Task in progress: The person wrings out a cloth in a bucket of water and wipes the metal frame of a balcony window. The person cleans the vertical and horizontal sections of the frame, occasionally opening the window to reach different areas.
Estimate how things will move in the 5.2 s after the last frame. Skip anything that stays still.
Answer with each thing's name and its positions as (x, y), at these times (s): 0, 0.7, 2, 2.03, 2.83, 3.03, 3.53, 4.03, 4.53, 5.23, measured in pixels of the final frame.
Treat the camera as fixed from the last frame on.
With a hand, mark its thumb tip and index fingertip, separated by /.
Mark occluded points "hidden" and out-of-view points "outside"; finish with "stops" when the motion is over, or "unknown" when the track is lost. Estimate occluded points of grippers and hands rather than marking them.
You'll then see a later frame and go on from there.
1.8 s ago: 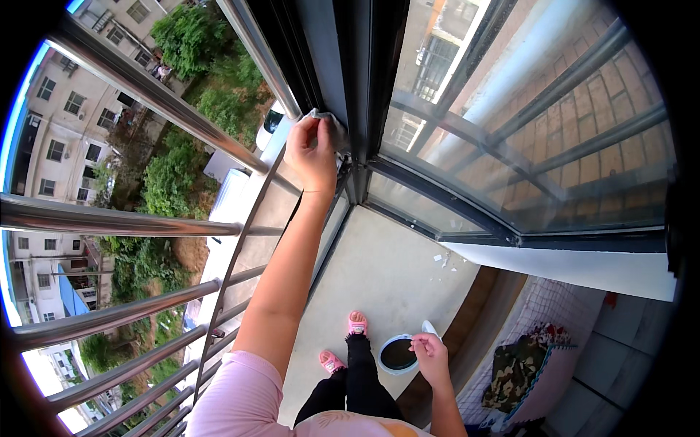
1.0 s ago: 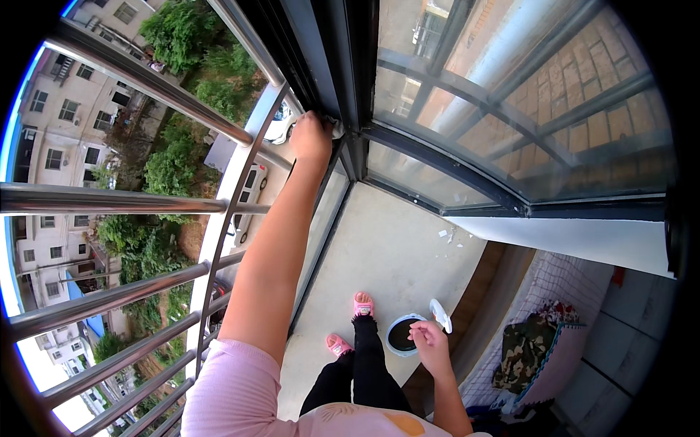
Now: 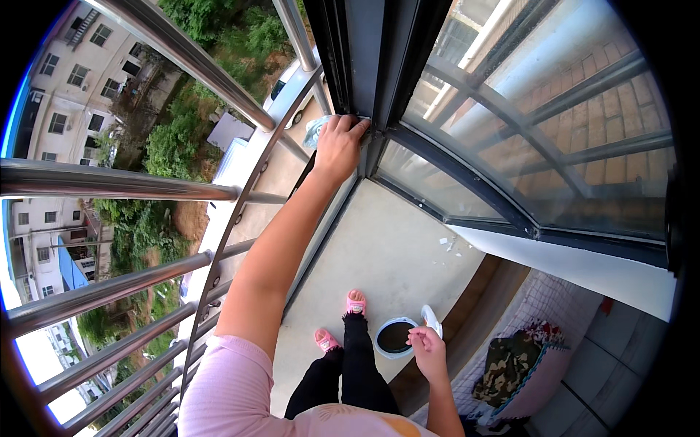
gray-blue cleaning cloth: (317, 130) (321, 131) (324, 134) (324, 134) (320, 136) (321, 133) (310, 158) (285, 193) (336, 168) (295, 166)
left hand: (357, 136)/(367, 122) (359, 141)/(366, 122) (361, 140)/(370, 126) (360, 140)/(369, 126) (357, 142)/(363, 135) (354, 144)/(361, 139) (343, 169)/(348, 165) (329, 186)/(332, 178) (333, 181)/(329, 167) (349, 147)/(341, 142)
right hand: (412, 335)/(410, 331) (410, 336)/(409, 332) (407, 339)/(406, 335) (408, 340)/(406, 336) (410, 347)/(408, 343) (412, 345)/(411, 342) (404, 349)/(403, 345) (386, 351)/(384, 348) (358, 194)/(359, 189) (400, 284)/(396, 280)

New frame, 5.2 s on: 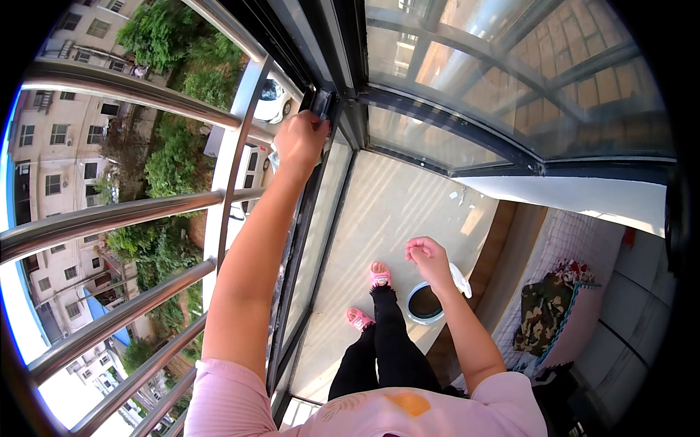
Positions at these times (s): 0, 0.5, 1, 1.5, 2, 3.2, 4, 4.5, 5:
gray-blue cleaning cloth: (276, 156) (320, 109) (314, 144) (287, 179) (288, 186) (291, 168) (286, 196) (280, 253) (280, 254)
left hand: (324, 124)/(315, 121) (321, 124)/(325, 114) (316, 134)/(324, 122) (300, 208)/(305, 193) (292, 212)/(293, 202) (297, 191)/(306, 179) (290, 221)/(293, 211) (279, 281)/(281, 279) (254, 278)/(260, 269)
right hand: (411, 248)/(406, 245) (430, 277)/(427, 273) (426, 283)/(422, 279) (394, 271)/(390, 268) (322, 203)/(317, 200) (325, 193)/(317, 188) (311, 225)/(309, 225) (298, 290)/(293, 285) (301, 264)/(294, 263)

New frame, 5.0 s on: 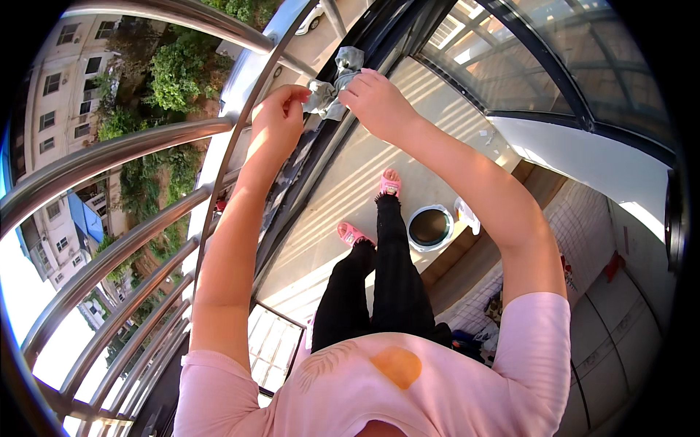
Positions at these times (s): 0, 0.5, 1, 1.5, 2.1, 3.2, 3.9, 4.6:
gray-blue cleaning cloth: (335, 87) (288, 177) (300, 155) (272, 206) (255, 241) (250, 254) stops
left hand: (297, 102)/(306, 95) (257, 266)/(262, 260) (258, 316)/(262, 312) (271, 331)/(274, 326) (280, 338)/(283, 333) (244, 313)/(233, 296) (269, 346)/(266, 340) (276, 356)/(273, 351)
right hand: (355, 106)/(348, 102) (292, 212)/(290, 205) (305, 192)/(296, 185) (277, 237)/(267, 233) (261, 268)/(259, 266) (258, 277)/(256, 276) stops

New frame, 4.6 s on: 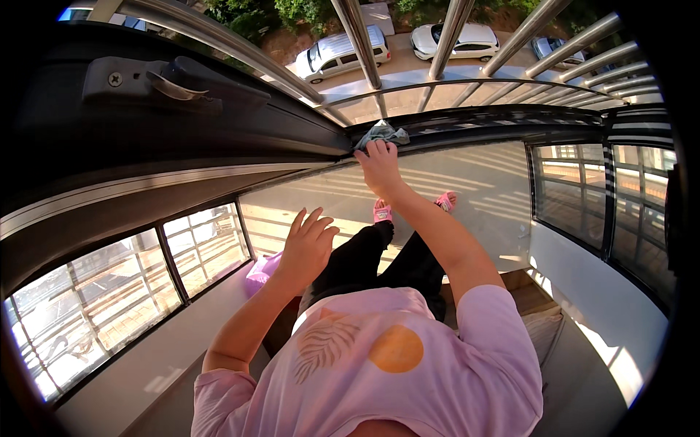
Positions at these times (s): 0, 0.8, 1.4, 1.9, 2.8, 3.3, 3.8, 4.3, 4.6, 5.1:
gray-blue cleaning cloth: (382, 135) (393, 129) (398, 131) stops
black-framed sliding window with latch: (186, 109) (186, 109) (188, 48) outside outside outside outside (200, 57) (147, 100) (126, 139)
left hand: (330, 238)/(333, 230) (339, 173)/(340, 157) (294, 258)/(293, 253) (314, 277)/(315, 271) (241, 283)/(240, 277) (255, 276)/(252, 268) (258, 272)/(258, 265) (253, 283)/(260, 277) (264, 200)/(277, 176) (243, 183)/(265, 145)
right hand: (364, 163)/(358, 154) (371, 157)/(364, 140) (313, 127)/(306, 86) (329, 106)/(318, 80) (397, 57)/(388, 25) (380, 71)/(377, 35) (366, 82)/(357, 62) (321, 97)/(312, 66) (253, 82)/(247, 78) (255, 86)/(238, 71)

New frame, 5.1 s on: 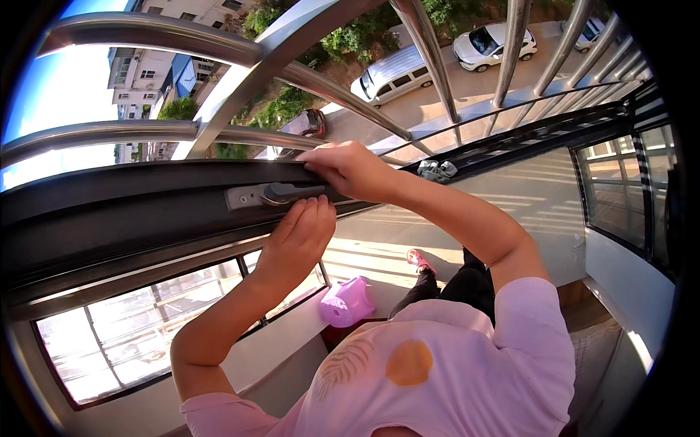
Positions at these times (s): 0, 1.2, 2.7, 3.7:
gray-blue cleaning cloth: (436, 170) (436, 170) (423, 173) (461, 160)
black-framed sliding window with latch: (230, 208) (233, 205) (306, 192) (306, 192)
left hand: (314, 233)/(325, 208) (323, 213)/(328, 208) (369, 257)/(372, 252) (372, 274)/(373, 270)
right hand: (313, 170)/(300, 160) (374, 183)/(336, 173) (410, 186)/(411, 186) (458, 171)/(457, 169)

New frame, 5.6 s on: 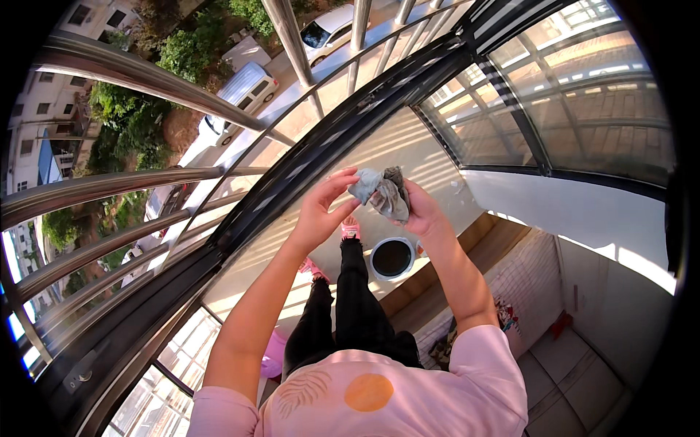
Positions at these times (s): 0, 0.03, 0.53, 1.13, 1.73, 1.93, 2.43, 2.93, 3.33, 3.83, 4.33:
gray-blue cleaning cloth: (382, 191) (383, 191) (382, 184) (342, 191) (347, 194) (356, 191) (365, 213) (370, 199) (453, 77) (456, 42) (451, 44)
left hand: (354, 202)/(350, 166) (354, 197)/(350, 166) (340, 172)/(351, 169) (313, 169)/(324, 166) (301, 181)/(310, 182) (317, 197)/(316, 206) (337, 197)/(364, 198) (348, 185)/(354, 184) (317, 219)/(321, 216) (308, 225)/(311, 223) (371, 145)/(373, 144)
right hand: (392, 172)/(372, 178) (394, 173)/(376, 179) (401, 167)/(380, 174) (386, 209)/(378, 183) (393, 203)/(386, 197) (389, 212)/(382, 202) (377, 209)/(376, 200) (375, 191)/(370, 181) (448, 73)/(452, 71) (450, 46)/(451, 46) (447, 60)/(450, 48)

